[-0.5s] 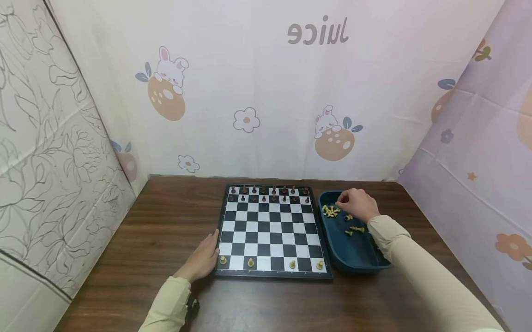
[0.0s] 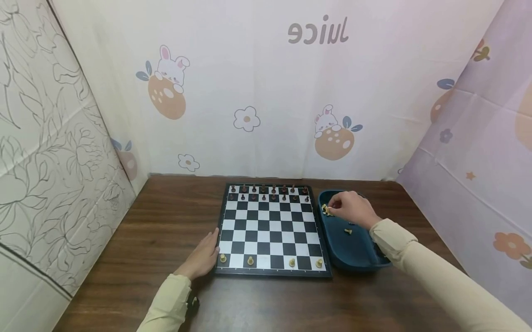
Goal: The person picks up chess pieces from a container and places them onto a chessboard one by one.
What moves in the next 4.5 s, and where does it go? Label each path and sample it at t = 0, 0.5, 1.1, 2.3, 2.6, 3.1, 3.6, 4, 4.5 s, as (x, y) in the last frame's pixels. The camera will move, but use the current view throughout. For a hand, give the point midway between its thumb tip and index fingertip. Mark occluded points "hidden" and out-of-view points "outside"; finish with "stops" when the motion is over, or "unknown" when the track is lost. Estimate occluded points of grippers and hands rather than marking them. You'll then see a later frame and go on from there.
gold chess knight: (329, 209) (316, 226) (306, 251) (303, 262) stops
right hand: (338, 211) (323, 228) (312, 254) (344, 224) (362, 210) (359, 215) (357, 215) (360, 213) (353, 209)

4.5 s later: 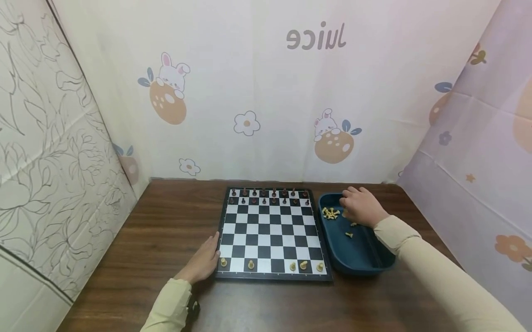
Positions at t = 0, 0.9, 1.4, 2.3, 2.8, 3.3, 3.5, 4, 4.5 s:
gold chess knight: (345, 213) (294, 222) (265, 238) hidden hidden (238, 262) stops
right hand: (353, 211) (302, 218) (269, 236) (241, 257) (241, 258) (262, 239) (279, 228) (321, 208) (349, 206)

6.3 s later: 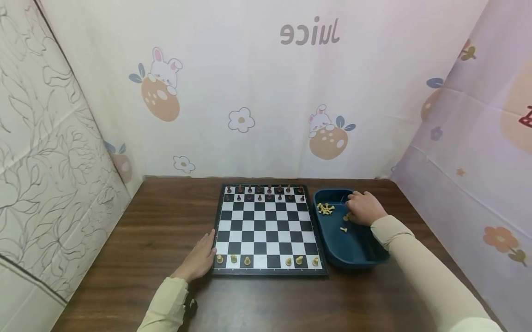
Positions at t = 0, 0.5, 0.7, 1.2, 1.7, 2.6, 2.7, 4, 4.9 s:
gold chess king: (347, 217) (340, 208) (336, 202) (312, 204) (283, 230) (274, 259) stops
right hand: (359, 214) (353, 207) (350, 201) (323, 201) (293, 229) (280, 258) (279, 258) (332, 205) (329, 207)

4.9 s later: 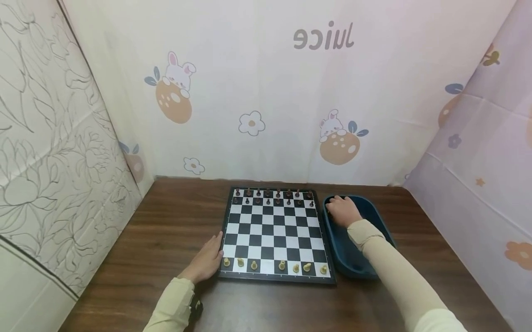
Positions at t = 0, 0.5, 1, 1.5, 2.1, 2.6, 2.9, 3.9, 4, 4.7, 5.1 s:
gold chess queen: hidden hidden hidden (337, 216) (337, 213) (315, 221) (294, 231) (267, 263) stops
right hand: (339, 213) (345, 215) (346, 216) (348, 215) (347, 214) (322, 220) (301, 230) (271, 261) (271, 261) (307, 242) (349, 224)

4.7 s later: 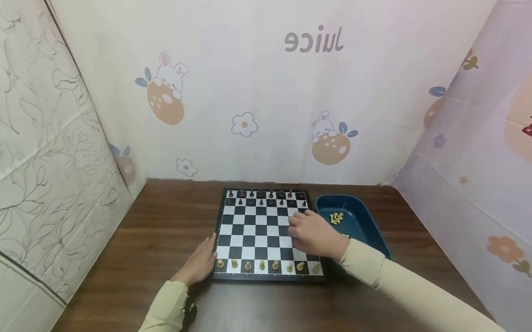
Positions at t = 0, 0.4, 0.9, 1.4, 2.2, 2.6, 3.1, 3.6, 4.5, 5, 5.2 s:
gold chess pawn: (345, 235) (345, 235) (345, 236) (341, 232) (333, 225) (319, 237) (312, 251) stops
right hand: (300, 241) (340, 223) (354, 233) (350, 233) (343, 226) (327, 237) (319, 251) (324, 244) (340, 217) (334, 220) (334, 219)

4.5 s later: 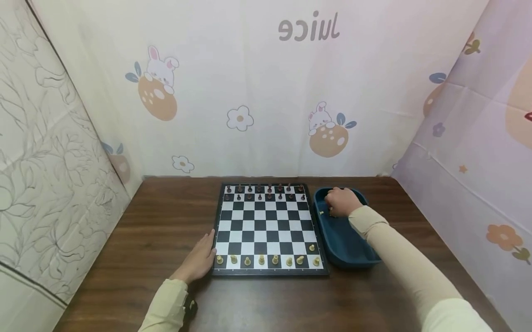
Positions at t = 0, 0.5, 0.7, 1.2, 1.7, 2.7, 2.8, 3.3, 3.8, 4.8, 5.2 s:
gold chess pawn: hidden hidden hidden hidden (320, 208) (299, 247) stops
gold chess pawn: hidden hidden hidden hidden hidden hidden hidden hidden hidden (332, 209) (305, 220)
right hand: (340, 211) (333, 213) (333, 213) (334, 214) (330, 210) (313, 239) (320, 231) (343, 213) (346, 214) (340, 209) (315, 222)

